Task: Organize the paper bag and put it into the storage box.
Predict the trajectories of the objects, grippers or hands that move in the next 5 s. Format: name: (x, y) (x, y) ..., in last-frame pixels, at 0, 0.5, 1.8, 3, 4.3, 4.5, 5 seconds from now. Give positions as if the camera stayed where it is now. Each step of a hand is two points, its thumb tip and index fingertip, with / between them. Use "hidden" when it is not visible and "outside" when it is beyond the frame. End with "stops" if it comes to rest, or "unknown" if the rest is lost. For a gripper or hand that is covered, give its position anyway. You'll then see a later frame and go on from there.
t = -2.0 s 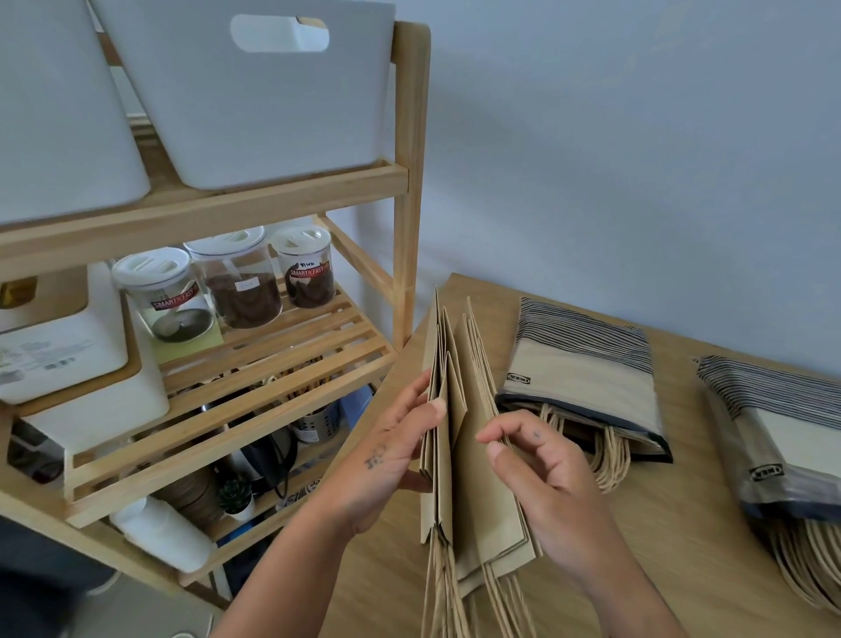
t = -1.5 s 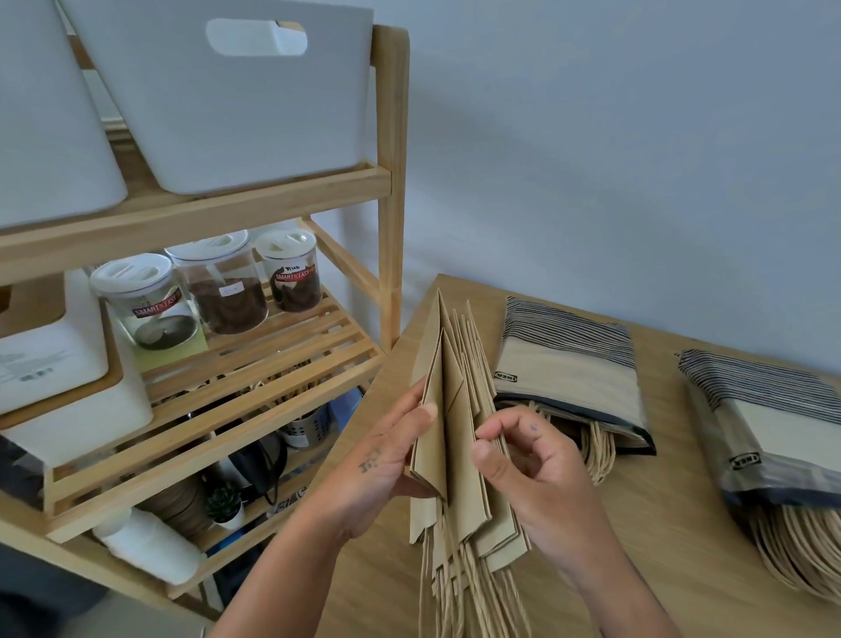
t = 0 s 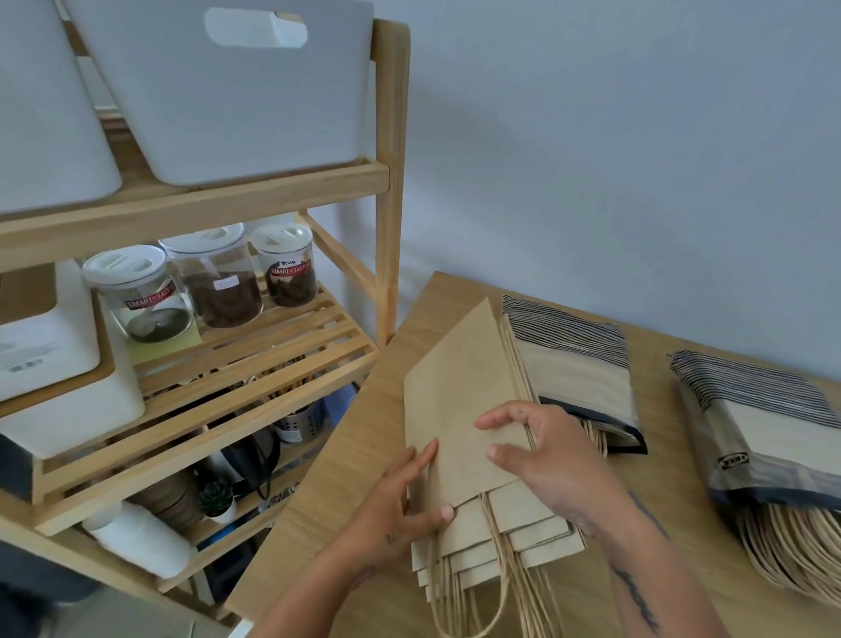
stack of large brown paper bags: (473, 441) (470, 483) (213, 428) outside outside outside outside
left hand: (459, 506)/(437, 431) (440, 484)/(393, 413) (221, 563)/(70, 419) outside outside outside outside
right hand: (480, 443)/(469, 424) (525, 529)/(517, 478) (324, 499)/(325, 402) outside (8, 99)/(5, 35) (21, 101)/(32, 79) (0, 88)/(26, 75)

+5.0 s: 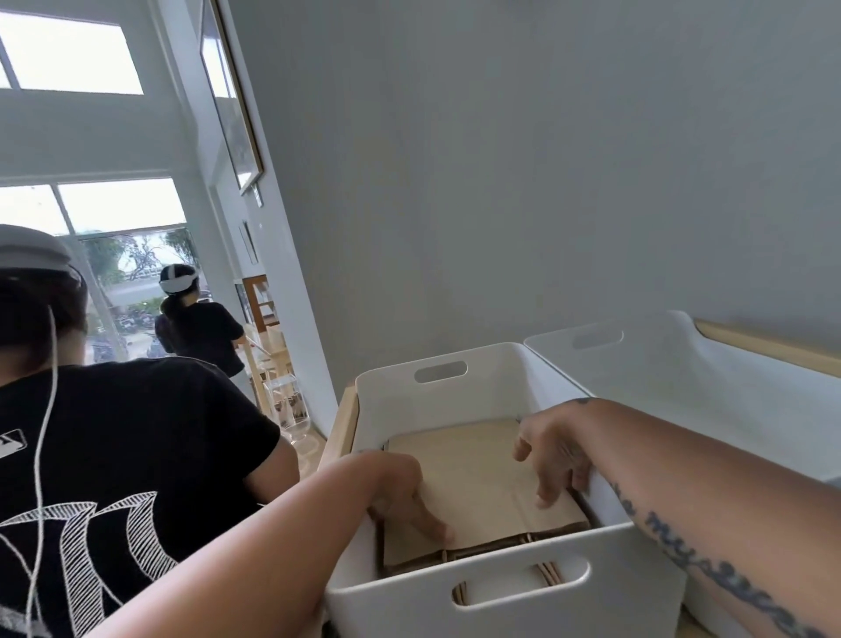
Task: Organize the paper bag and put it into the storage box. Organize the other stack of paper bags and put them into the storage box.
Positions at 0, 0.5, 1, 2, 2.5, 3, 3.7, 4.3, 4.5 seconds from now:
stack of large brown paper bags: (470, 489) (461, 473) hidden hidden hidden hidden hidden hidden hidden
left hand: (452, 535)/(409, 488) (425, 464)/(409, 403) (514, 395)/(499, 404) unknown
right hand: (535, 489)/(528, 450) (523, 461)/(502, 414) outside/(816, 405) unknown

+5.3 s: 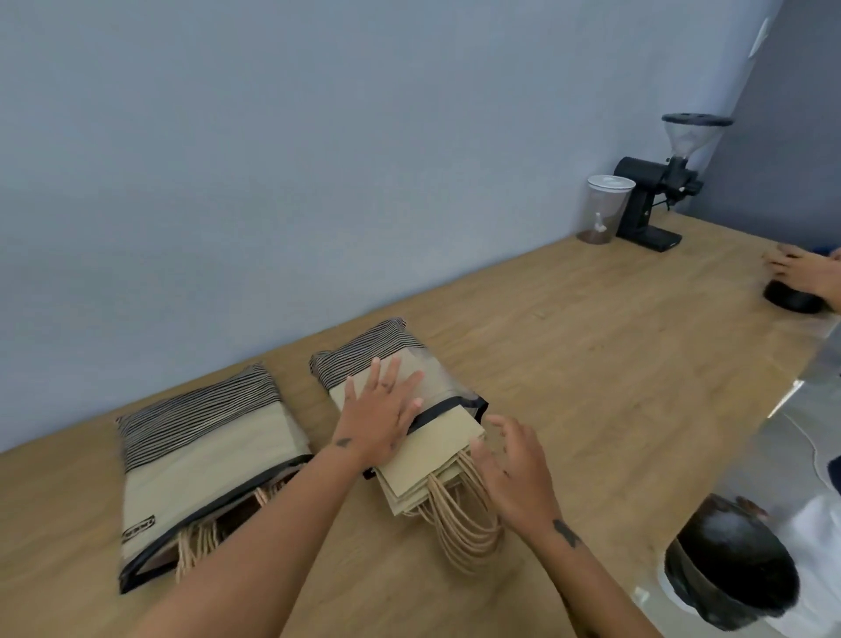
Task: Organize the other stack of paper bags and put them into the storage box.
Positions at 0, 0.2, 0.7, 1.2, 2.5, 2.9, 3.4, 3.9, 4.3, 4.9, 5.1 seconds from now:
stack of small brown paper bags: (427, 454) (428, 459) (433, 494) (441, 522) (373, 591) (362, 574) (344, 571) (339, 578) (340, 580) stops
left hand: (416, 396)/(418, 365) (420, 418)/(420, 388) (418, 432)/(417, 401) (428, 504)/(392, 445) (379, 607)/(360, 549) (375, 588)/(357, 537) (344, 589)/(312, 514) (332, 557)/(304, 501) (335, 547)/(302, 509) stops
right hand: (470, 434)/(480, 415) (447, 433)/(450, 413) (476, 498)/(480, 464) (484, 557)/(491, 512) (394, 631)/(382, 575) (383, 554)/(376, 490) (357, 576)/(340, 522) (351, 588)/(333, 546) (366, 590)/(336, 559) (387, 561)/(347, 554) (389, 567)/(342, 582)

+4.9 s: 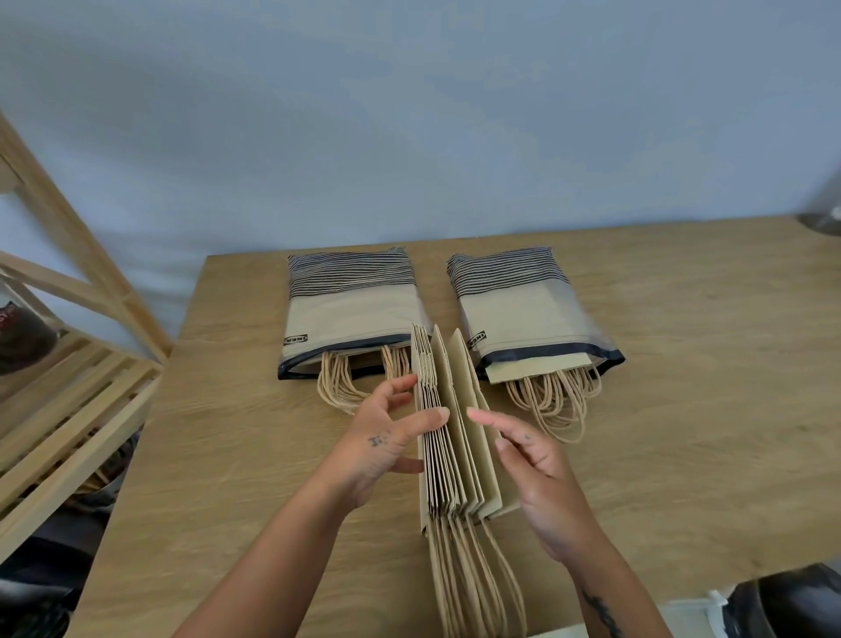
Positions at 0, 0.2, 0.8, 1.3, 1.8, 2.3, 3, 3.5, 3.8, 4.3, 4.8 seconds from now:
stack of small brown paper bags: (453, 434) (454, 435) (452, 437) (455, 435) (456, 435) (458, 433) (454, 431) (454, 428) (452, 427) (453, 431) (470, 443)
left hand: (448, 407)/(424, 370) (451, 408)/(426, 370) (451, 409)/(429, 368) (449, 409)/(430, 369) (442, 407)/(429, 369) (447, 408)/(431, 366) (450, 404)/(434, 373) (447, 408)/(439, 376) (439, 399)/(434, 377) (450, 461)/(437, 386) (467, 498)/(453, 419)
right hand: (490, 439)/(464, 414) (490, 444)/(456, 432) (462, 463)/(471, 442) (474, 461)/(463, 436) (479, 458)/(453, 458) (455, 463)/(474, 458) (469, 464)/(457, 453) (462, 461)/(453, 461) (453, 469)/(453, 456) (455, 454)/(442, 420) (488, 462)/(478, 427)

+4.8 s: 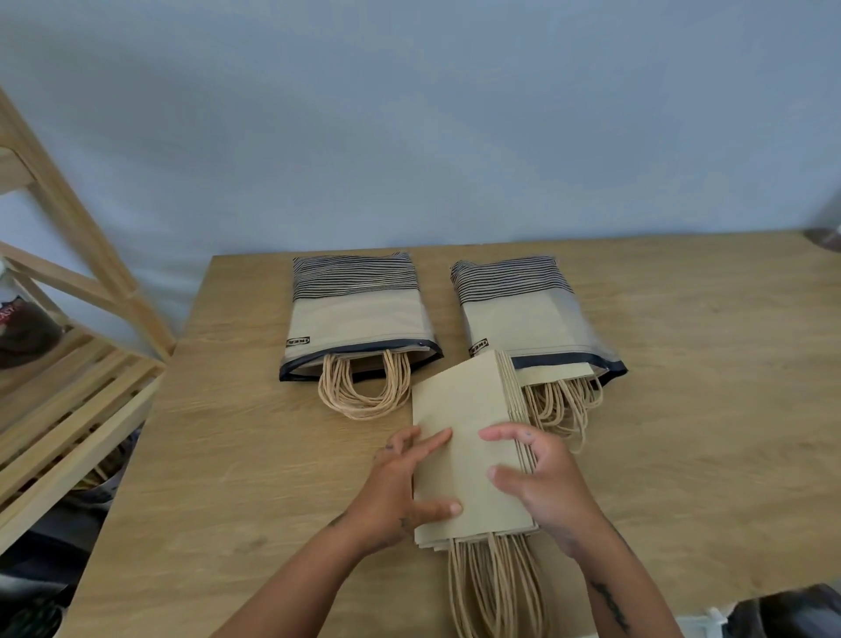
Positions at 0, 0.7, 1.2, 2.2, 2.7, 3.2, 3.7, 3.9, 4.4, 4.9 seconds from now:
stack of small brown paper bags: (469, 450) (432, 387) outside outside outside outside outside outside outside hidden
left hand: (465, 506)/(453, 425) (449, 456)/(401, 359) (75, 340)/outside outside outside outside outside outside outside outside
right hand: (488, 470)/(478, 435) (457, 437)/(455, 374) (86, 339)/(55, 206) outside outside outside outside outside outside outside

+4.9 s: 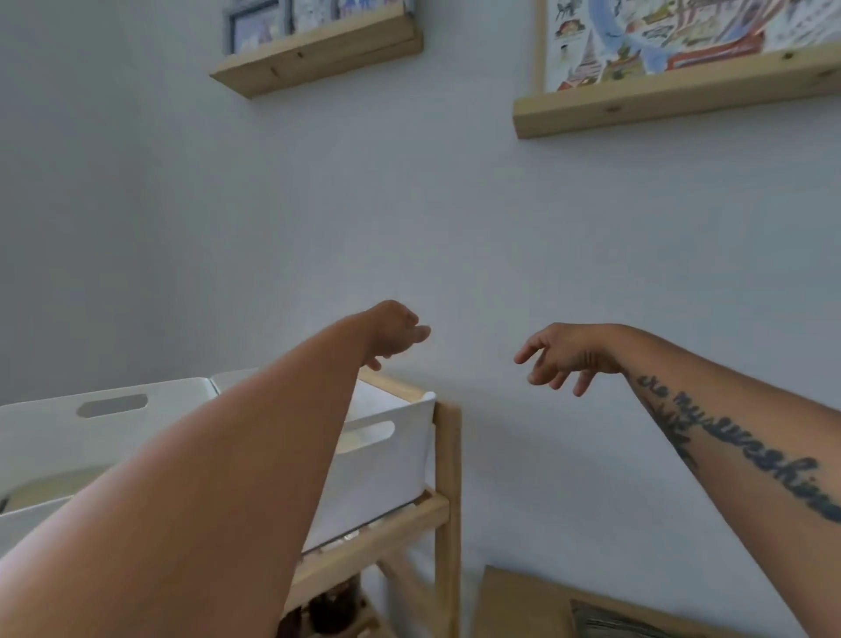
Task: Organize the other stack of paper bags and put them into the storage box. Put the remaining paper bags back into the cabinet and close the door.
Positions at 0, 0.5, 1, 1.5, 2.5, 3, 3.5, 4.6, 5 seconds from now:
striped zip pouch of large bags: (624, 624) (624, 624) (624, 624) (624, 624) (624, 624) (624, 624) outside hidden hidden
left hand: (431, 326)/(416, 318) (582, 461)/(566, 444) outside outside outside/(663, 579) outside/(627, 622) outside unknown
right hand: (532, 380)/(517, 361) (756, 563)/(739, 518) outside outside outside/(759, 622) outside outside unknown

